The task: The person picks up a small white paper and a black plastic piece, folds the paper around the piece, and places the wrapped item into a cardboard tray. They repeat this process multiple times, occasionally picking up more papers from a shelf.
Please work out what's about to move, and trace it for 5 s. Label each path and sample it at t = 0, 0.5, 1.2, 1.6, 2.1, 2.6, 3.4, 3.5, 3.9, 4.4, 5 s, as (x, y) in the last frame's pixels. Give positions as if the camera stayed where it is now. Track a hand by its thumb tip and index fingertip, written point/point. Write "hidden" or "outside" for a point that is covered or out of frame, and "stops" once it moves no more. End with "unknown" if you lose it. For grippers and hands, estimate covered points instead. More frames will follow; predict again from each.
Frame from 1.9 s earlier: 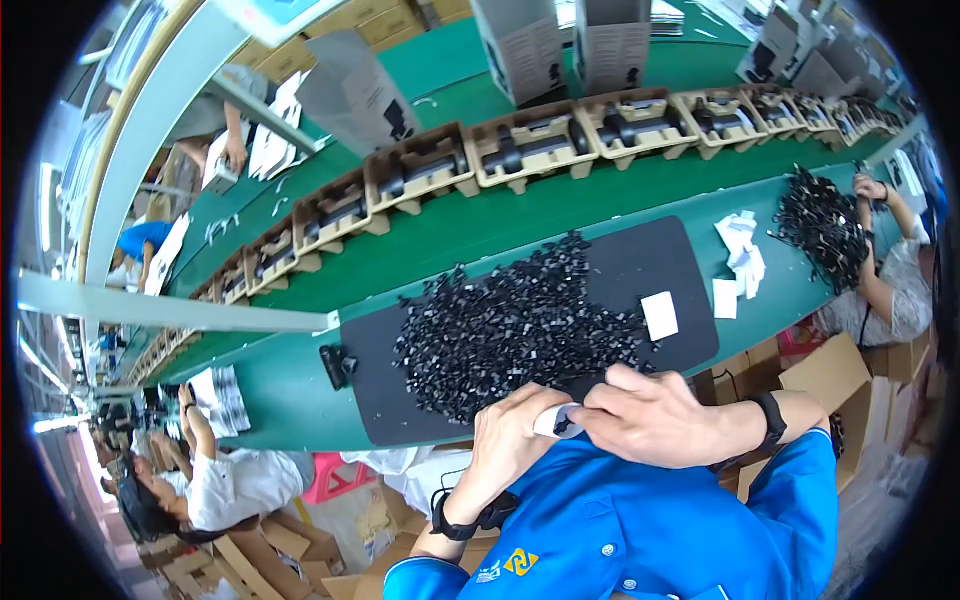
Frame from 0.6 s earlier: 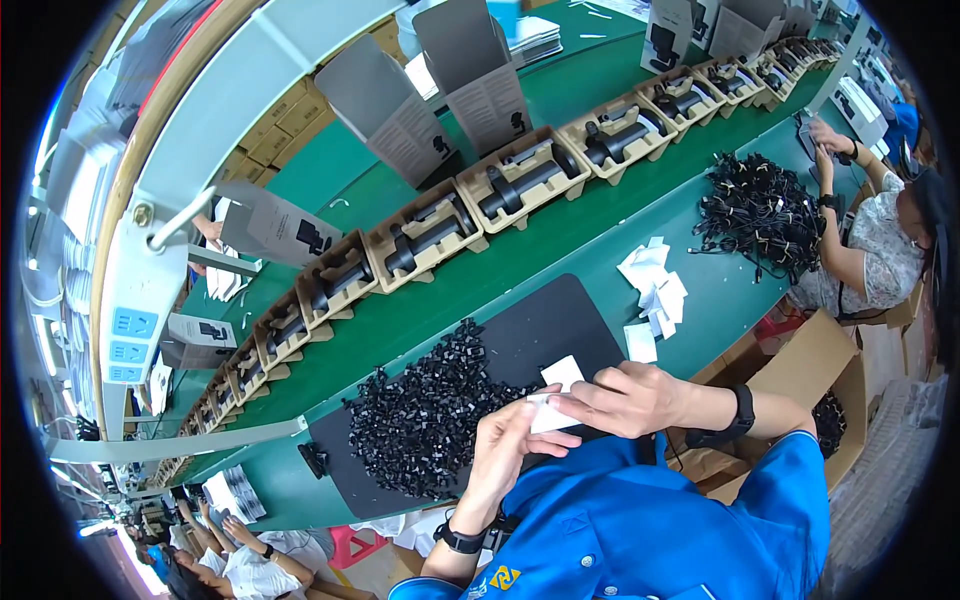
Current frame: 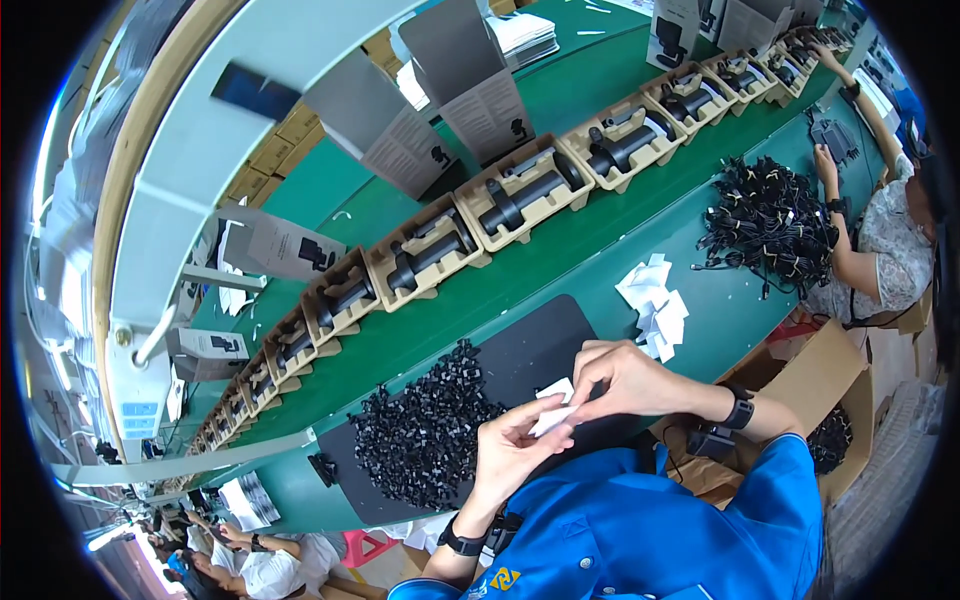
small white paper sleeve: (552, 420) (551, 376) (528, 258) (561, 161) hidden hidden hidden hidden hidden hidden hidden
thick stack of white paper sleeves: hidden (189, 20) (189, 20) (189, 20) (189, 20) (170, 50) (112, 387) (131, 399) (243, 485) (306, 527) (287, 496)
left hand: (559, 422)/(561, 397) (532, 346)/(542, 357) (469, 299)/(430, 264) (386, 402)/(364, 380) (287, 478)/(267, 463) (266, 515)/(251, 498) (121, 377)/(149, 285) (128, 368)/(159, 283) (268, 468)/(280, 395) (326, 513)/(334, 495) (294, 490)/(302, 478)
right hand: (577, 420)/(578, 408) (562, 375)/(575, 367) (542, 257)/(548, 256) (561, 170)/(569, 163) (482, 287)/(478, 247) (173, 93)/(192, 7) (175, 436)/(71, 372) (200, 445)/(95, 395) (301, 515)/(228, 470) (343, 531)/(332, 526) (338, 543)/(335, 538)

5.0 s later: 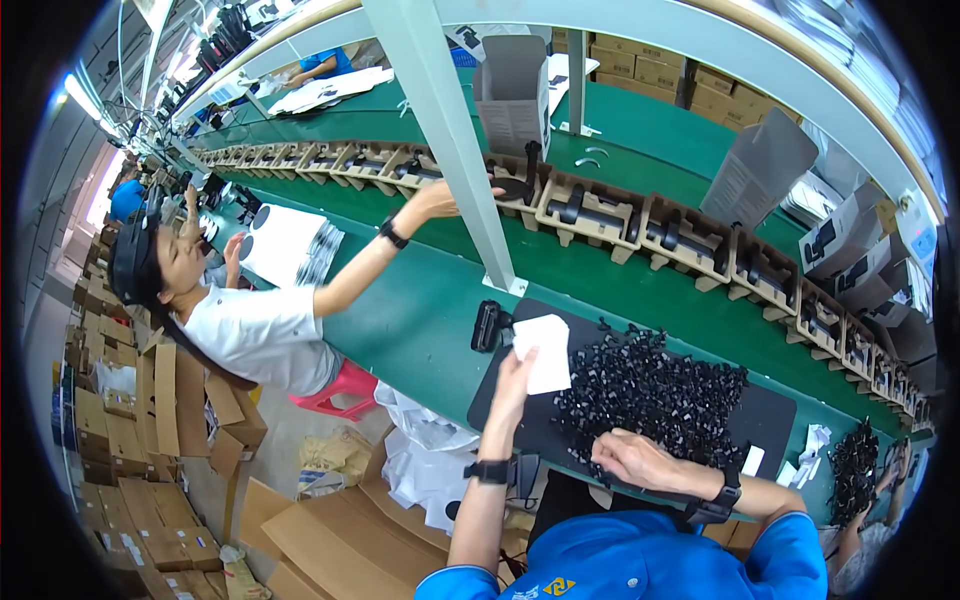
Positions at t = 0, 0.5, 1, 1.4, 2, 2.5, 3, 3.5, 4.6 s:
thick stack of white paper sleeves: (542, 352) (520, 330) (520, 330) (520, 330) (520, 330) (520, 330) (515, 321) (524, 319) (495, 307)
black microphone stand part: (528, 168) (528, 168) (528, 168) (528, 168) (515, 136) (539, 197) hidden hidden hidden
left hand: (540, 349)/(544, 340) (505, 401)/(512, 383) (412, 426)/(419, 427) (430, 423)/(418, 422) (405, 468)/(393, 458) (397, 456)/(381, 444) (527, 363)/(487, 326) (538, 350)/(502, 305) (500, 328)/(475, 285)
right hand: (597, 464)/(598, 456) (510, 396)/(502, 389) (433, 408)/(423, 403) (562, 188)/(569, 195) (542, 162)/(555, 158) (553, 183)/(559, 182) (541, 204)/(555, 195) (551, 337)/(559, 320) (599, 377)/(598, 363)

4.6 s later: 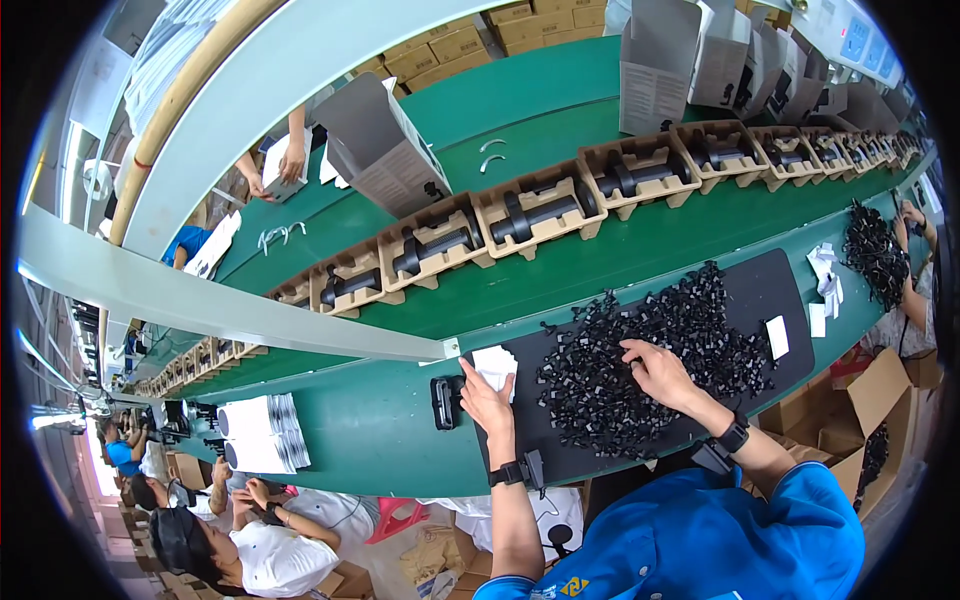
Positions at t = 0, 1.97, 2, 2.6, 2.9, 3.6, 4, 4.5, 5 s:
thick stack of white paper sleeves: (494, 371) (468, 378) stops
thin bunch of white paper sleeves: hidden hidden hidden (549, 437) (743, 398) (770, 368) (743, 366) (679, 449) (614, 440)
left hand: (510, 379)/(459, 360) (466, 366)/(435, 331) (464, 365)/(432, 331) (538, 420)/(500, 348) (736, 409)/(691, 327) (778, 378)/(770, 360) (746, 390)/(747, 372) (695, 483)/(692, 453) (644, 470)/(632, 423)
right hand: (638, 367)/(627, 354) (569, 423)/(560, 412) (573, 422)/(564, 411) (600, 456)/(592, 437) (752, 414)/(751, 401) (780, 389)/(796, 327) (769, 397)/(780, 358) (706, 460)/(698, 455) (676, 367)/(680, 358)

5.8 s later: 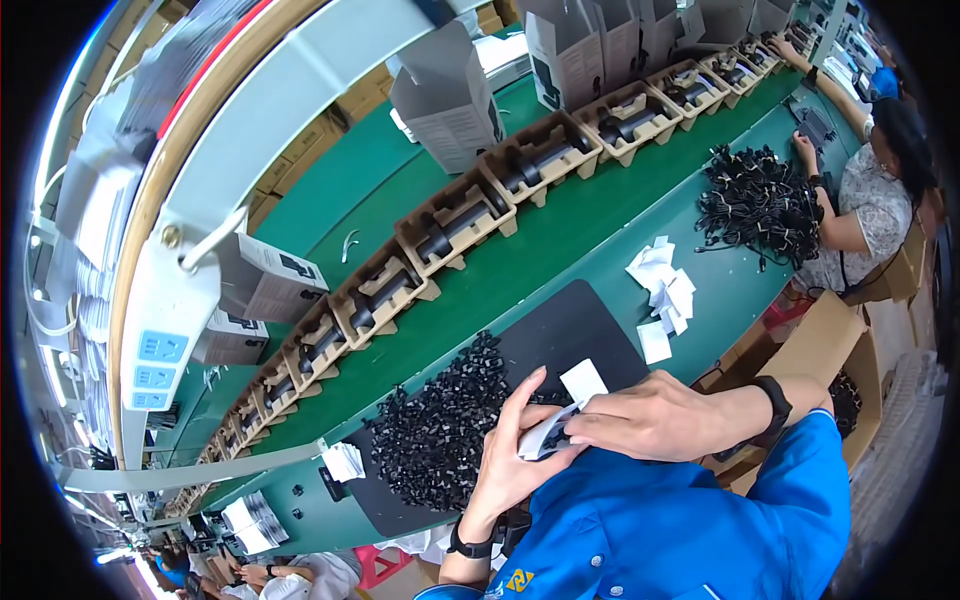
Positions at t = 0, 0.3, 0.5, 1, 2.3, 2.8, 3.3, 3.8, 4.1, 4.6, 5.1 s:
thin bunch of white paper sleeves: (543, 433) (592, 427) (584, 414) (563, 380) (481, 293) (481, 316) (512, 360) (468, 462) (444, 506) (447, 527) (396, 533)
small white paper sleeve: (555, 426) (610, 415) (620, 401) (626, 386) (662, 102) hidden hidden hidden hidden hidden hidden
left hand: (574, 451)/(534, 370) (620, 438)/(584, 353) (626, 418)/(576, 340) (607, 390)/(562, 349) (513, 290)/(505, 289) (505, 318)/(494, 313) (530, 370)/(538, 361) (475, 465)/(495, 453) (457, 509)/(473, 498) (472, 546)/(476, 523) (420, 540)/(409, 514)
right hand: (604, 438)/(583, 422) (646, 435)/(621, 420) (663, 415)/(652, 401) (650, 374)/(638, 356) (669, 106)/(674, 108) (666, 117)/(666, 112) (536, 400)/(507, 330) (486, 483)/(458, 449) (462, 514)/(445, 499) (439, 524)/(438, 519) (487, 430)/(468, 426)

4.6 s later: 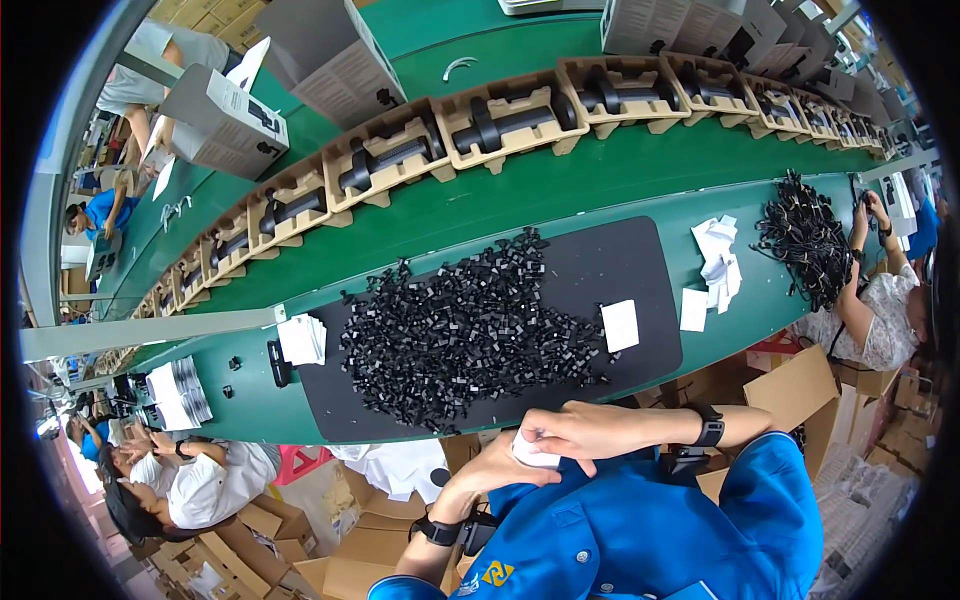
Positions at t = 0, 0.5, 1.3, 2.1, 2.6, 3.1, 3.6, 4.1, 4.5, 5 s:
thin bunch of white paper sleeves: (533, 449) (473, 455) (550, 439) (566, 406) (620, 337) (653, 305) (579, 212) (551, 231) (593, 260) (524, 386)
small white paper sleeve: hidden (478, 456) (565, 438) (637, 397) (671, 362) (677, 317) (740, 94) hidden hidden hidden
left hand: (555, 475)/(557, 444) (511, 467)/(501, 429) (568, 449)/(578, 391) (615, 406)/(588, 347) (653, 359)/(639, 321) (669, 303)/(664, 275) (598, 212)/(582, 205) (569, 225)/(557, 227) (604, 271)/(601, 265) (536, 395)/(545, 378)
right hand: (541, 444)/(534, 437) (565, 331)/(542, 321) (617, 454)/(603, 435) (650, 405)/(650, 380) (692, 361)/(688, 345) (695, 324)/(689, 315) (744, 102)/(745, 102) (730, 111)/(733, 107) (611, 319)/(613, 241) (550, 403)/(535, 372)

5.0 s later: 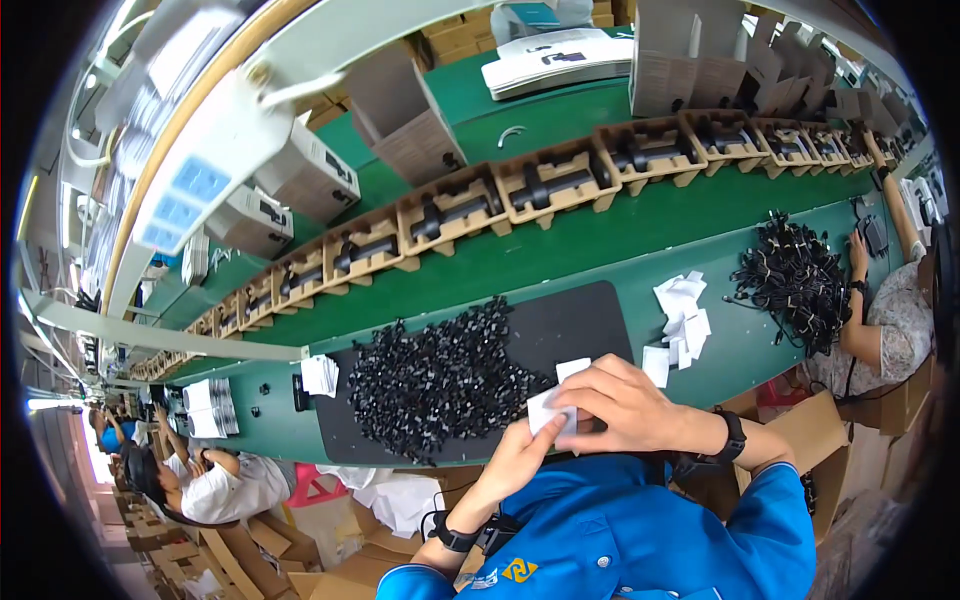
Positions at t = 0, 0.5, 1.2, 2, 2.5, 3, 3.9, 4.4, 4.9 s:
thin bunch of white paper sleeves: (549, 414) (471, 476) (409, 471) (460, 464) (464, 456) (439, 431) (519, 373) (513, 364) (517, 346)
small white paper sleeve: hidden (475, 476) (413, 473) (469, 467) (475, 458) (482, 436) (555, 403) (552, 394) (559, 376)
left hand: (561, 424)/(570, 411) (483, 501)/(483, 481) (433, 479)/(426, 452) (477, 476)/(485, 448) (489, 465)/(491, 424) (476, 449)/(450, 387) (520, 384)/(539, 370) (541, 386)/(540, 363) (550, 358)/(536, 326)
right hand: (570, 428)/(556, 398) (490, 440)/(484, 437) (513, 317)/(510, 303) (492, 483)/(479, 468) (502, 476)/(480, 454) (495, 451)/(493, 426) (587, 401)/(568, 392) (590, 393)/(578, 374) (572, 373)/(574, 364)

